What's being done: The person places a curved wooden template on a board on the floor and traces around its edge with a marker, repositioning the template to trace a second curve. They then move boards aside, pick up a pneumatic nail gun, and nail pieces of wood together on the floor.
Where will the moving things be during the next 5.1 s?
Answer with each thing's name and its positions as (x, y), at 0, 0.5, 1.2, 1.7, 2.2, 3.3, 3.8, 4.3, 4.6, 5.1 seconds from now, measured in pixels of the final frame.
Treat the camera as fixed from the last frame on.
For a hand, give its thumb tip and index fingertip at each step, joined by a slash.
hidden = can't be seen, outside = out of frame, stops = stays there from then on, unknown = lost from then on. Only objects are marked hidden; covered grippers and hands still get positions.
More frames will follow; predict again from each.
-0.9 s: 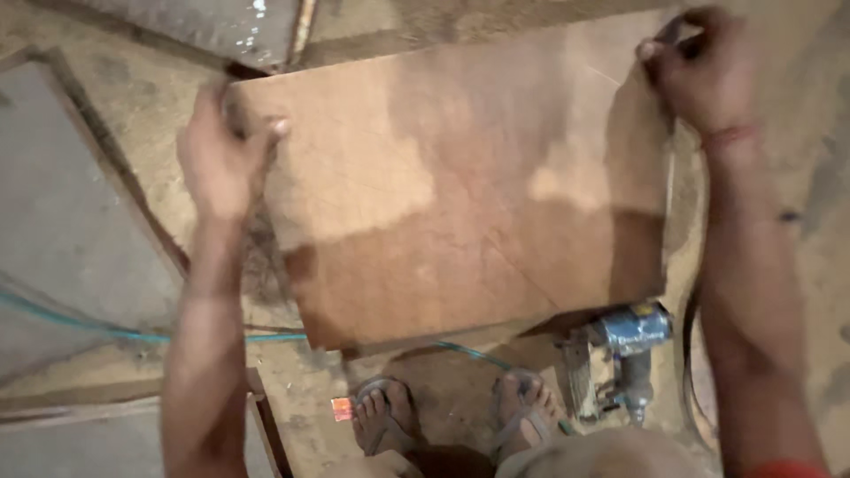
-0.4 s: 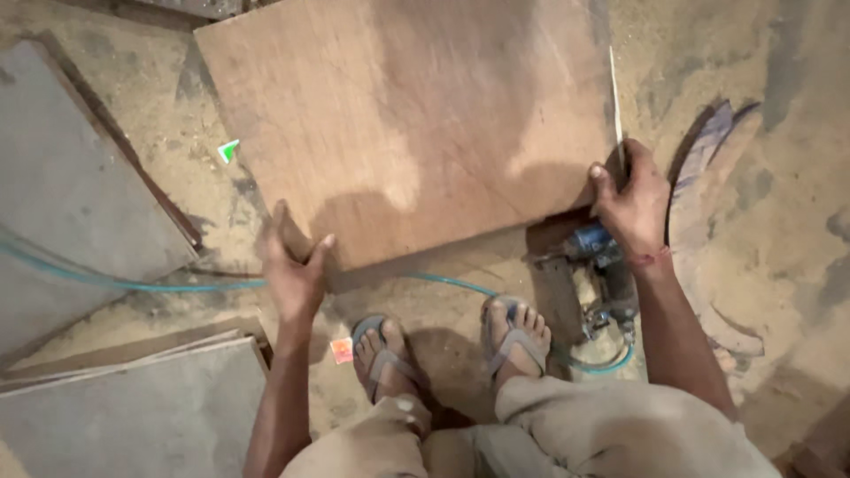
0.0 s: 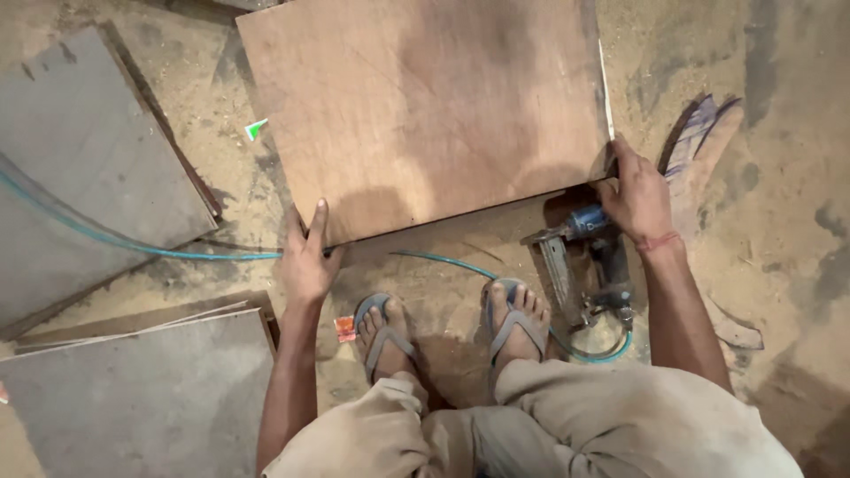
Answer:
brown plywood board: (436, 93) (427, 98) (417, 93) stops
blue pneumatic nail gun: (588, 259) (588, 259) (601, 254) (733, 188) (658, 192) outside outside (347, 84) (376, 211) (371, 224)
teal air hose: (246, 256) (246, 256) (246, 256) (409, 254) (405, 255) (292, 249) (296, 250) (278, 251) (262, 252) (262, 253)
left hand: (347, 249)/(321, 200) (370, 235)/(334, 185) (432, 161)/(431, 58) (431, 165)/(432, 60) (431, 169)/(436, 65) (437, 131)/(443, 54) (441, 104)/(425, 67) (378, 145)/(345, 105) (361, 125)/(285, 79) (356, 127)/(286, 88)
right hand: (602, 182)/(616, 135) (615, 195)/(648, 155) (611, 266)/(623, 236) (712, 217)/(717, 202) (647, 217)/(656, 211) outside outside (392, 108)/(371, 73) (411, 236)/(411, 217) (400, 241)/(403, 221)

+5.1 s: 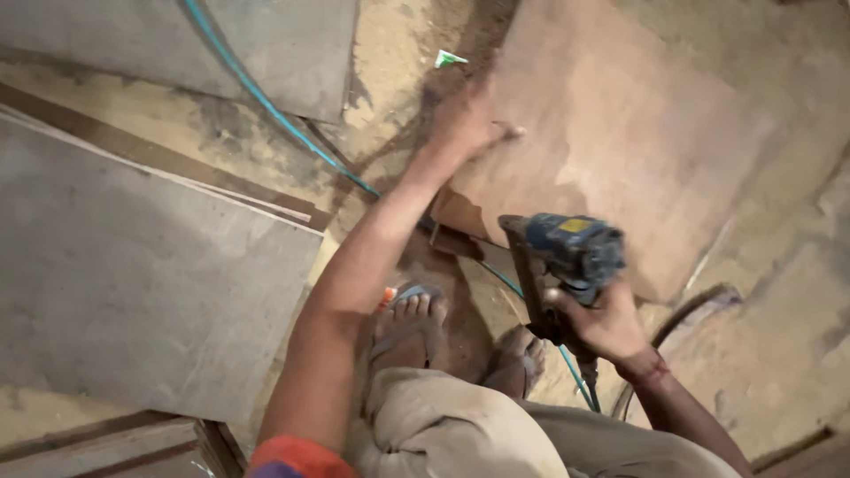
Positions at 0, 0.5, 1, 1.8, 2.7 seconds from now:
blue pneumatic nail gun: (564, 270) (809, 401) (782, 406) (705, 328) (661, 317)
teal air hose: (361, 186) (469, 255) (386, 241) (368, 342) (423, 356)
left hand: (519, 135)/(492, 51) (497, 371)/(533, 341) (420, 353)/(432, 344) (438, 253)/(427, 218) (568, 229)/(609, 188)
right hand: (549, 287)/(556, 269) outside/(811, 422) (833, 430)/(782, 407) (696, 319)/(680, 332) (643, 315)/(643, 324)

